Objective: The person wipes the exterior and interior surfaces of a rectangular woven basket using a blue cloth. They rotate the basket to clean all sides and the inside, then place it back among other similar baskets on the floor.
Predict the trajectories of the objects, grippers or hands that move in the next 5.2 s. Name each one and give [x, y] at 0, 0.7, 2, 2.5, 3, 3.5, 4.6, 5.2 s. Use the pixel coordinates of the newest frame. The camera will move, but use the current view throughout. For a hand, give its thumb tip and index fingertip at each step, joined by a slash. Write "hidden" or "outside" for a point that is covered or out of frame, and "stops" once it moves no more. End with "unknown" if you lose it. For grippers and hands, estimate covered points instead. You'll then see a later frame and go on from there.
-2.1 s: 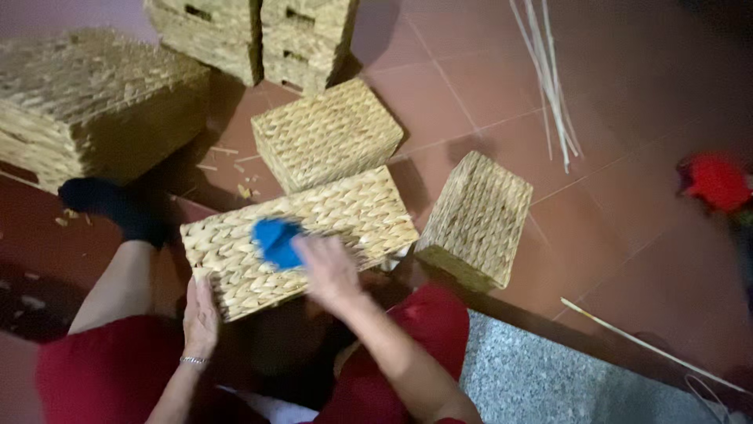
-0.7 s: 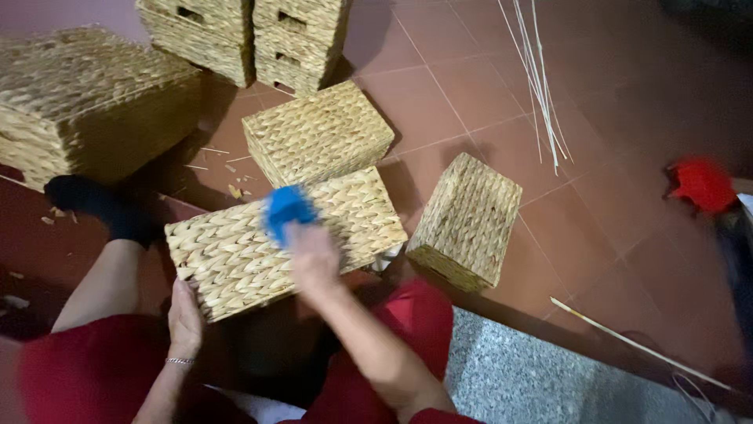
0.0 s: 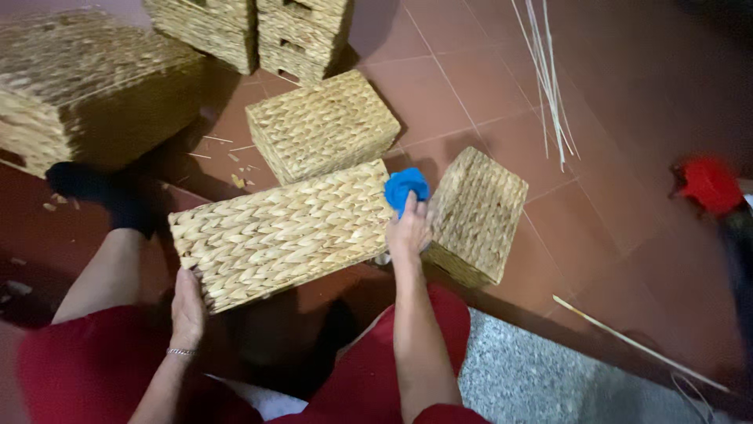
rectangular woven basket: [286, 236] [312, 220] [226, 184] [241, 201] [269, 214] [279, 209] [279, 207] [261, 214]
blue cloth: [406, 190] [279, 222] [369, 186] [380, 183] [314, 142] [276, 165] [352, 122] [303, 134]
left hand: [184, 263]/[204, 262] [197, 275]/[219, 280] [154, 252]/[153, 248] [197, 272]/[121, 251] [292, 289]/[226, 236] [275, 290]/[212, 253] [275, 277]/[215, 244] [255, 282]/[197, 245]
right hand: [397, 214]/[412, 189] [306, 253]/[293, 221] [371, 192]/[375, 178] [378, 181]/[389, 170] [310, 187]/[327, 142] [312, 191]/[302, 163] [351, 155]/[369, 131] [329, 166]/[329, 145]

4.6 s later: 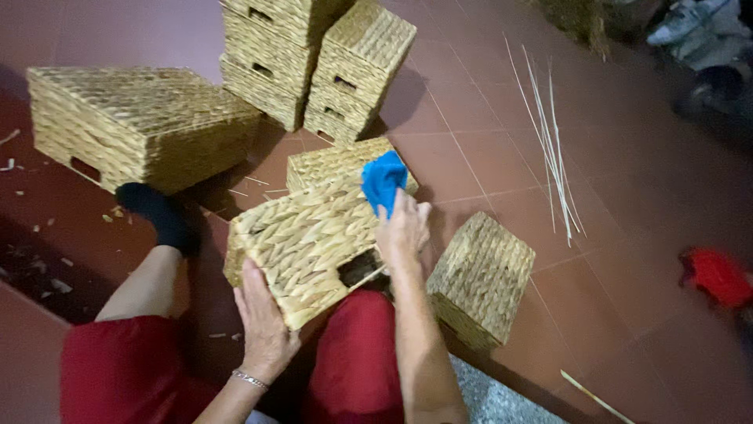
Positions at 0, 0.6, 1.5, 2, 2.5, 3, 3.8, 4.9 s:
rectangular woven basket: [312, 245] [294, 250] [300, 237] [301, 223] [295, 227] [286, 225] [270, 219] [250, 194]
blue cloth: [384, 181] [341, 186] [364, 176] [248, 236] [289, 196] [313, 195] [318, 203] [348, 276]
left hand: [296, 310]/[254, 269] [277, 312]/[238, 269] [275, 297]/[229, 251] [268, 300]/[240, 259] [267, 286]/[220, 246] [259, 274]/[215, 230] [214, 264]/[195, 202] [182, 180]/[158, 132]
right hand: [379, 209]/[397, 190] [358, 216]/[361, 198] [369, 201]/[384, 177] [286, 260]/[278, 235] [304, 232]/[303, 215] [313, 225]/[324, 200] [324, 234]/[332, 214] [346, 271]/[358, 269]

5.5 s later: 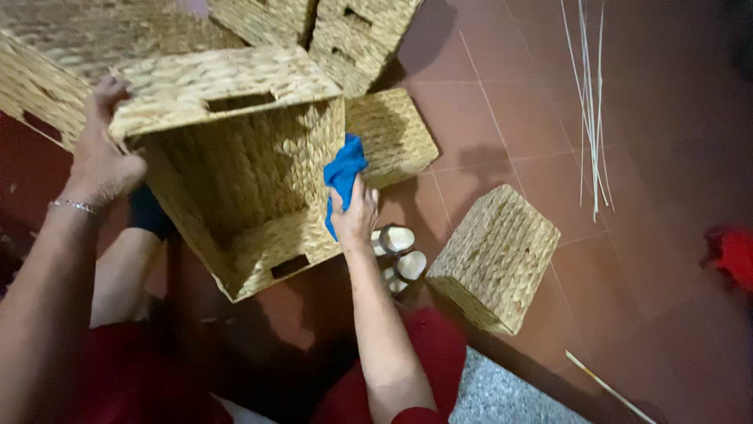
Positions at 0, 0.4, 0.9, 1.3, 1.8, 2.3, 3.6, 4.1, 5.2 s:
rectangular woven basket: [235, 165] [236, 162] [229, 164] [204, 159] [188, 162] [165, 178] [156, 154] [162, 148] [195, 172]
blue cloth: [344, 177] [347, 247] [339, 147] [339, 233] [308, 266] [314, 240] [232, 269] [159, 239] [270, 185]
left hand: [136, 157]/[121, 90] [135, 149]/[117, 92] [146, 156]/[104, 94] [109, 146]/[65, 99] [66, 171]/[38, 123] [49, 206]/[6, 162] [49, 209]/[11, 176] [74, 211]/[47, 166] [169, 255]/[102, 179]
right hand: [331, 190]/[356, 171] [340, 258]/[352, 240] [329, 169]/[358, 144] [325, 237]/[347, 219] [304, 266]/[312, 259] [298, 252]/[314, 233] [248, 297]/[245, 279] [165, 276]/[177, 249] [298, 165]/[288, 148]

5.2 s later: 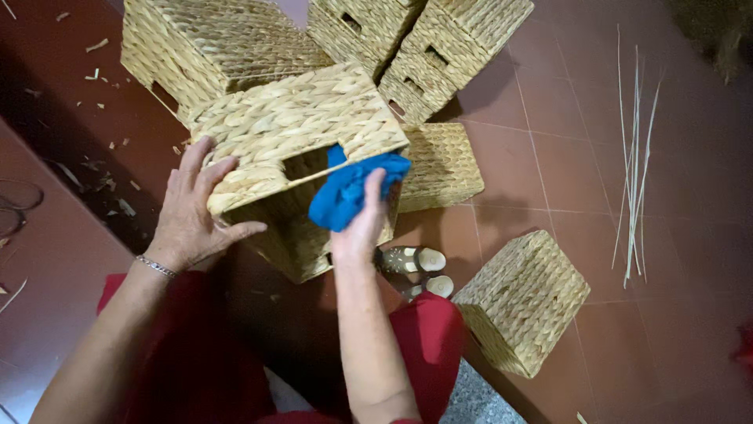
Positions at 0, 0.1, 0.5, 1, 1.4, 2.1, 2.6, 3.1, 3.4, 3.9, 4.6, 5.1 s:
rectangular woven basket: [296, 165] [293, 162] [286, 147] [301, 167] [316, 152] [296, 161] [260, 157] [236, 174] [230, 181] [227, 192] stops
blue cloth: [351, 188] [337, 186] [259, 213] [403, 161] [241, 186] [435, 142] [379, 197] [365, 201] [367, 221] [282, 148] [365, 219] [285, 155]
left hand: [258, 230]/[229, 156] [258, 240]/[230, 157] [229, 237]/[222, 154] [263, 223]/[247, 168] [271, 217]/[257, 169] [229, 203]/[220, 152] [185, 206]/[164, 153] [220, 199]/[207, 112] [228, 173]/[232, 98] [198, 207]/[210, 128] [188, 200]/[202, 124] [201, 213]/[205, 141]
right hand: [380, 176]/[370, 160] [347, 173]/[351, 160] [235, 222]/[259, 212] [365, 187]/[395, 173] [252, 235]/[259, 214] [413, 162]/[430, 149] [370, 208]/[389, 194] [358, 222]/[371, 209] [364, 242]/[373, 228] [272, 204]/[292, 178] [361, 219]/[371, 214] [276, 180]/[285, 175]

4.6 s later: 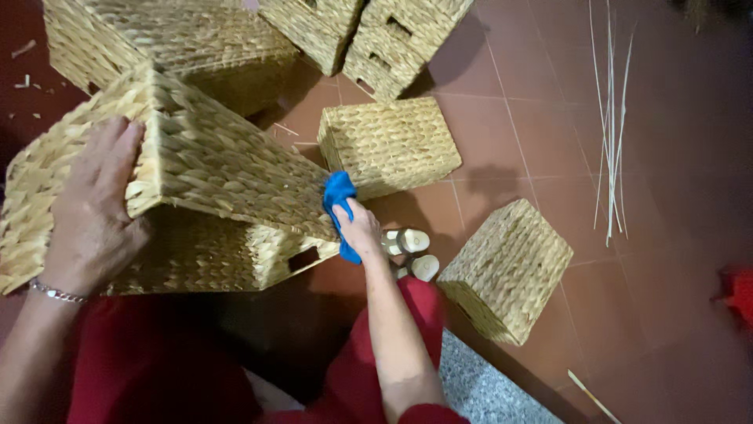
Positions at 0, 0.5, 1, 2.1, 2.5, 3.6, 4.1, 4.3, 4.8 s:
rectangular woven basket: [171, 194] [171, 196] [157, 194] [167, 201] [167, 191] [164, 184] [173, 182] [202, 176] [293, 208]
blue cloth: [340, 206] [235, 149] [276, 161] [180, 129] [344, 206] [349, 209] [358, 217] [374, 206] [430, 211]
left hand: [131, 209]/[129, 125] [150, 222]/[137, 144] [109, 211]/[105, 127] [132, 211]/[110, 134] [134, 197]/[112, 124] [140, 195]/[107, 119] [124, 174]/[99, 110] [113, 178]/[95, 109] [207, 250]/[179, 195]
right hand: [335, 206]/[346, 200] [228, 178]/[239, 171] [275, 182]/[284, 165] [196, 180]/[210, 153] [336, 201]/[346, 193] [346, 202]/[355, 195] [357, 197]/[351, 197] [377, 190]/[372, 189] [437, 205]/[439, 197]

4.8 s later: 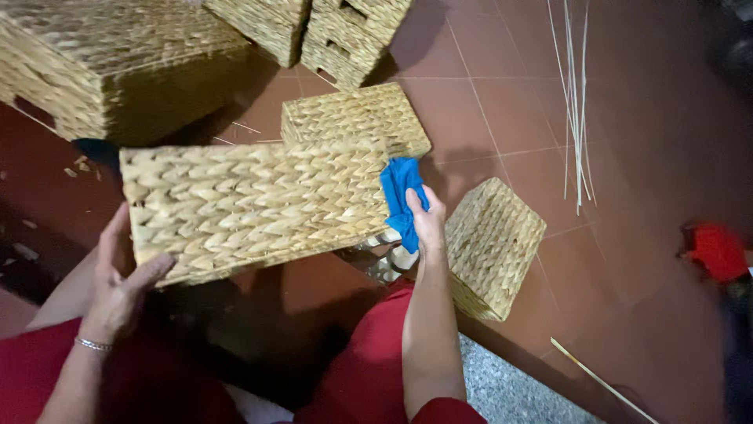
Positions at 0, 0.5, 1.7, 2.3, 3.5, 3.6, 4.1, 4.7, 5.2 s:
rectangular woven basket: [259, 210] [266, 250] [264, 250] [274, 242] [280, 241] [279, 242] [269, 249] [274, 242] [270, 238]
blue cloth: [402, 198] [393, 217] [370, 179] [275, 212] [203, 237] [169, 261] [376, 175] [249, 249] [334, 219]
left hand: [170, 263]/[132, 208] [187, 269]/[140, 254] [179, 264]/[152, 243] [171, 261]/[153, 239] [174, 269]/[153, 239] [175, 269]/[157, 239] [177, 262]/[158, 239] [161, 258]/[153, 235] [160, 250]/[149, 228]
right hand: [408, 191]/[409, 183] [395, 215]/[407, 204] [353, 203]/[367, 189] [285, 231]/[287, 219] [223, 263]/[217, 255] [203, 275]/[191, 266] [369, 203]/[382, 180] [285, 275]/[267, 262] [331, 253]/[334, 236]

